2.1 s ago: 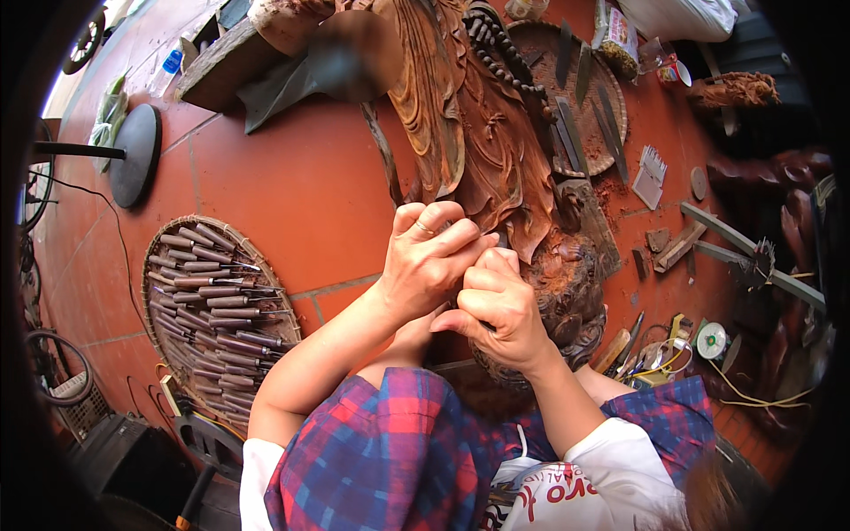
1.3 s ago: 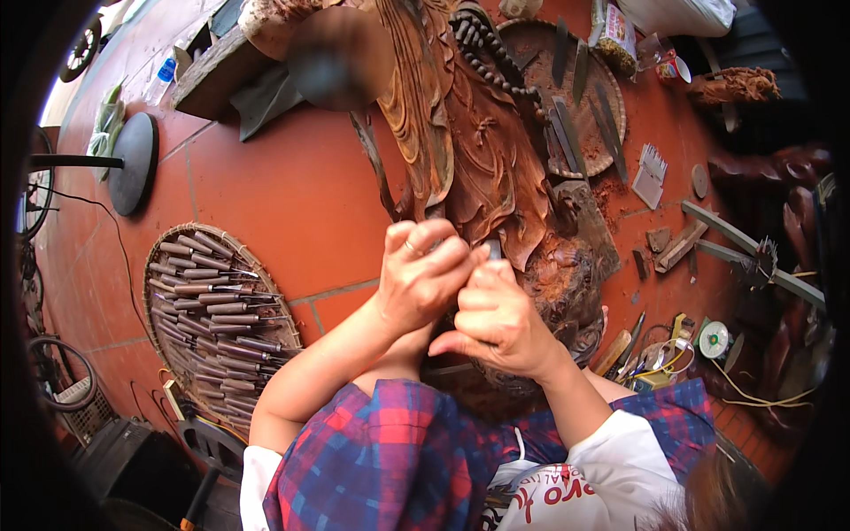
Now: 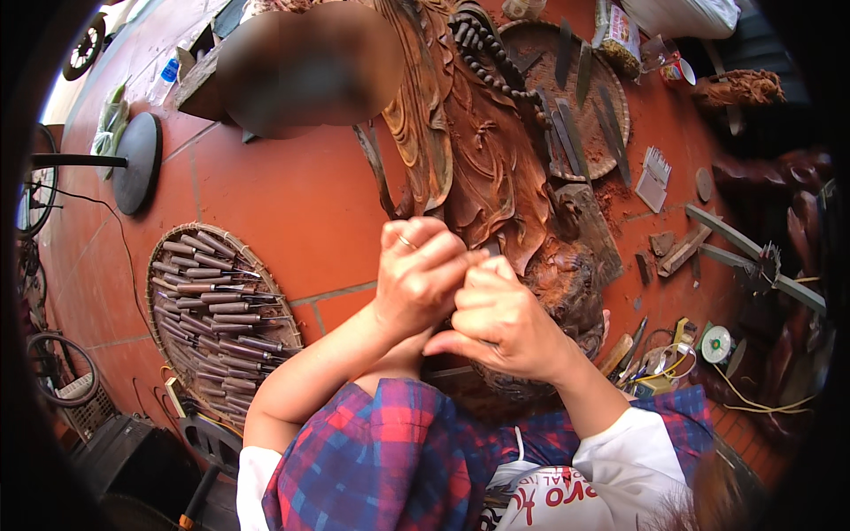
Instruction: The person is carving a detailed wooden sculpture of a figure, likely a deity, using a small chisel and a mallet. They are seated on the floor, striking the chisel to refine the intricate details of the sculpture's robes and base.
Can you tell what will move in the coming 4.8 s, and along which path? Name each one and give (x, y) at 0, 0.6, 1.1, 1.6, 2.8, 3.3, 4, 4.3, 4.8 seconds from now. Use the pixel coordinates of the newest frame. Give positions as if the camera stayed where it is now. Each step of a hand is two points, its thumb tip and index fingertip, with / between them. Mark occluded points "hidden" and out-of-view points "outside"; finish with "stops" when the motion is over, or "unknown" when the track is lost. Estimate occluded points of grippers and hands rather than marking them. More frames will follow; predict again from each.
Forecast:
flat steel carving blade: (490, 250) (487, 248) (488, 251) (491, 264) (488, 253) (489, 251) (495, 267) stops
left hand: (477, 269)/(480, 249) (477, 271)/(479, 258) (473, 281)/(480, 259) (470, 290)/(479, 267) (469, 291)/(479, 262) (467, 291)/(477, 260) (474, 301)/(482, 273) stops
right hand: (429, 350)/(472, 336) (424, 349)/(464, 336) (428, 351)/(464, 339) (431, 359)/(464, 345) (426, 355)/(460, 342) (426, 355)/(463, 341) (438, 370)/(476, 354) stops

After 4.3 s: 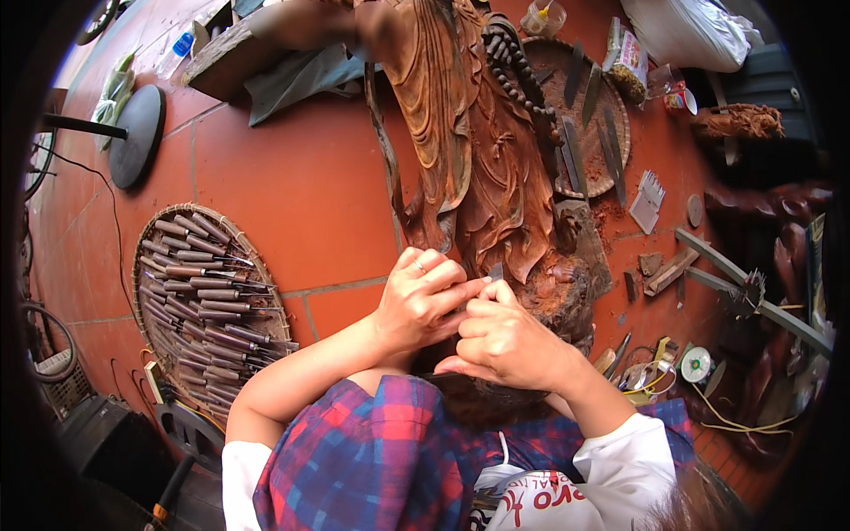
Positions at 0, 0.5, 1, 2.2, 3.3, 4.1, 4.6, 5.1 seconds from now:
flat steel carving blade: (495, 273) (495, 271) (494, 270) (491, 260) (494, 263) (492, 257) (496, 276) (494, 298)
left hand: (475, 305)/(481, 281) (474, 301)/(481, 278) (474, 304)/(483, 281) (472, 298)/(482, 274) (474, 297)/(485, 271) (476, 285)/(485, 267) (475, 293)/(484, 280) (465, 311)/(487, 297)
right hand: (436, 371)/(474, 359) (439, 370)/(472, 356) (455, 372)/(484, 357) (454, 370)/(488, 354) (451, 373)/(487, 356) (438, 362)/(474, 346) (435, 382)/(455, 358) (424, 382)/(437, 367)

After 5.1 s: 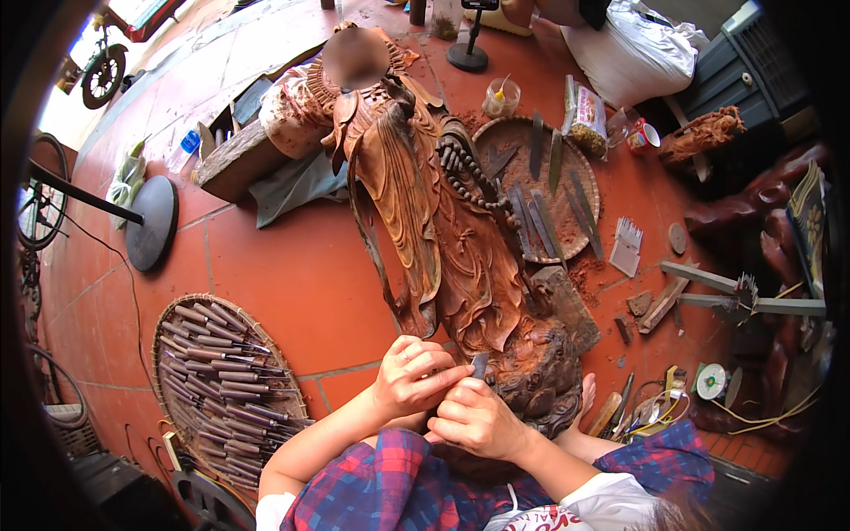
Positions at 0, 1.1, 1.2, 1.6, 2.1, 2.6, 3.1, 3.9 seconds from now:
flat steel carving blade: (479, 365) (571, 332) (573, 331) (547, 387) (542, 393) stops
left hand: (457, 380)/(471, 365) (412, 367)/(406, 356) (412, 366)/(404, 355) (410, 362)/(403, 355) (404, 363)/(401, 348) (394, 370)/(391, 353) (379, 358)/(376, 352) (381, 356)/(374, 354)
right hand: (426, 441)/(436, 428) (502, 377)/(502, 358) (507, 373)/(508, 357) (510, 369)/(526, 371) (505, 376)/(513, 356) (503, 373)/(517, 369) (500, 380)/(520, 376) (507, 373)/(523, 377)

